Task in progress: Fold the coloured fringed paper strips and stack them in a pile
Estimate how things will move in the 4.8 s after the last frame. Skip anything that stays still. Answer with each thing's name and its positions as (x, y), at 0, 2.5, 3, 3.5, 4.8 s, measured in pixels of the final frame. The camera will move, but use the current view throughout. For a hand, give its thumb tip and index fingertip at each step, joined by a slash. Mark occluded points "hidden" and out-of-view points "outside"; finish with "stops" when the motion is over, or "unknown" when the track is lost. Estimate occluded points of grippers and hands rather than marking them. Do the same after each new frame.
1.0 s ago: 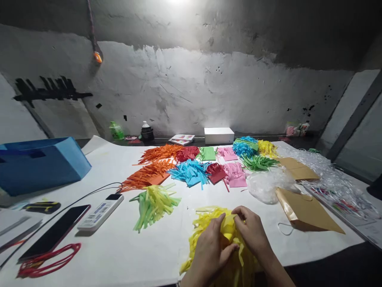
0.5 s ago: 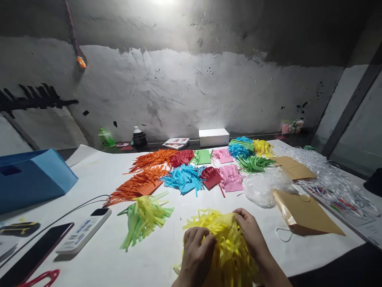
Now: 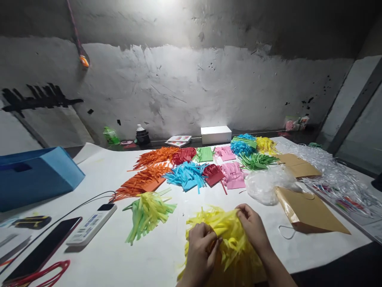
stack of yellow fringed paper: (228, 239) (240, 147) (242, 158) (243, 162) (243, 162)
single yellow fringed paper sheet: hidden hidden hidden (257, 229) (221, 255)
left hand: (216, 237)/(215, 248) (238, 139)/(236, 137) (244, 168)/(243, 167) (246, 220)/(254, 220) (207, 248)/(207, 247)

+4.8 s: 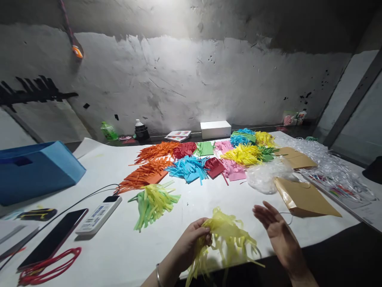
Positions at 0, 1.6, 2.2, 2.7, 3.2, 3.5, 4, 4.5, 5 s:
single yellow fringed paper sheet: (226, 235) (230, 234) (253, 215) (215, 233) (214, 237) (218, 238) (215, 235) (213, 229) (210, 228)
right hand: (279, 224)/(263, 204) (245, 221)/(233, 210) (278, 200)/(265, 187) (227, 237)/(216, 229) (216, 258)/(215, 232) (227, 227)/(229, 216) (226, 250)/(215, 240) (220, 216)/(220, 221) (219, 234)/(212, 233)

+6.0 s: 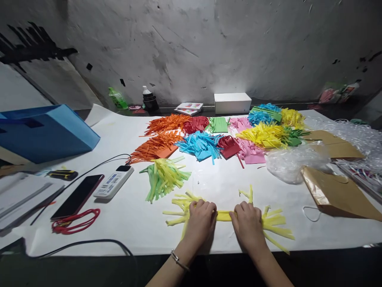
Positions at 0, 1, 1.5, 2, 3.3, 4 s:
single yellow fringed paper sheet: (224, 215) (226, 221) (225, 221) (222, 228) (222, 222) (221, 259)
left hand: (214, 211)/(216, 213) (220, 221)/(221, 222) (214, 216)/(215, 220) (218, 226)/(217, 228) (213, 217)/(215, 222) (231, 250)/(226, 254)
right hand: (234, 209)/(234, 215) (232, 223)/(230, 227) (236, 217)/(235, 222) (225, 229)/(222, 229) (231, 218)/(228, 224) (238, 243)/(229, 245)

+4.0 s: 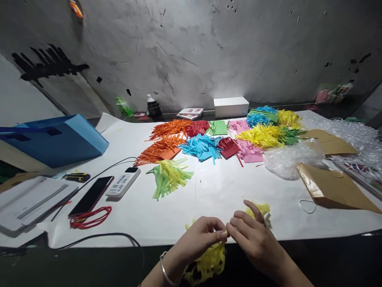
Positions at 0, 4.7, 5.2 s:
left hand: (229, 235)/(226, 241) (277, 164)/(275, 162) (283, 155)/(281, 153)

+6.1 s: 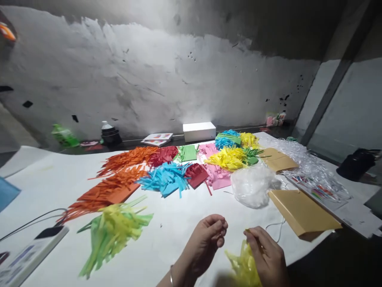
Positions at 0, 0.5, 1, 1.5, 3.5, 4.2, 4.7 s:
single yellow fringed paper sheet: (245, 265) outside outside outside (79, 246) stops
stack of pink fringed paper: (218, 176) (218, 176) (218, 176) (218, 176) (212, 174) (179, 258) (183, 280)
left hand: (224, 220)/(224, 221) (187, 269)/(190, 270) (185, 279)/(188, 280) (191, 286)/outside (170, 215)/(172, 203) (176, 240)/(187, 230) (180, 256)/(187, 244)
right hand: (247, 235)/(243, 239) (196, 278)/outside (193, 286)/outside outside (212, 179)/(213, 175) (180, 232)/(177, 229) (181, 249)/(182, 256)

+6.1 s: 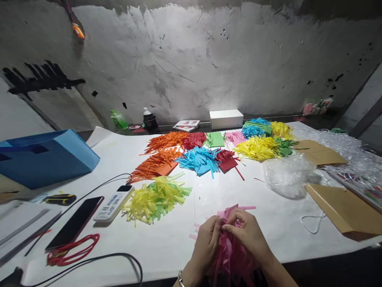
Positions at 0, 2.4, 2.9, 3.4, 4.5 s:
stack of pink fringed paper: (232, 243) (240, 149) stops
single pink fringed paper sheet: hidden hidden (250, 219) (241, 237) (256, 246)
left hand: (221, 218)/(225, 231) (266, 192)/(266, 174) (253, 233)/(242, 220) (222, 214)/(224, 213) (258, 248)/(271, 249)

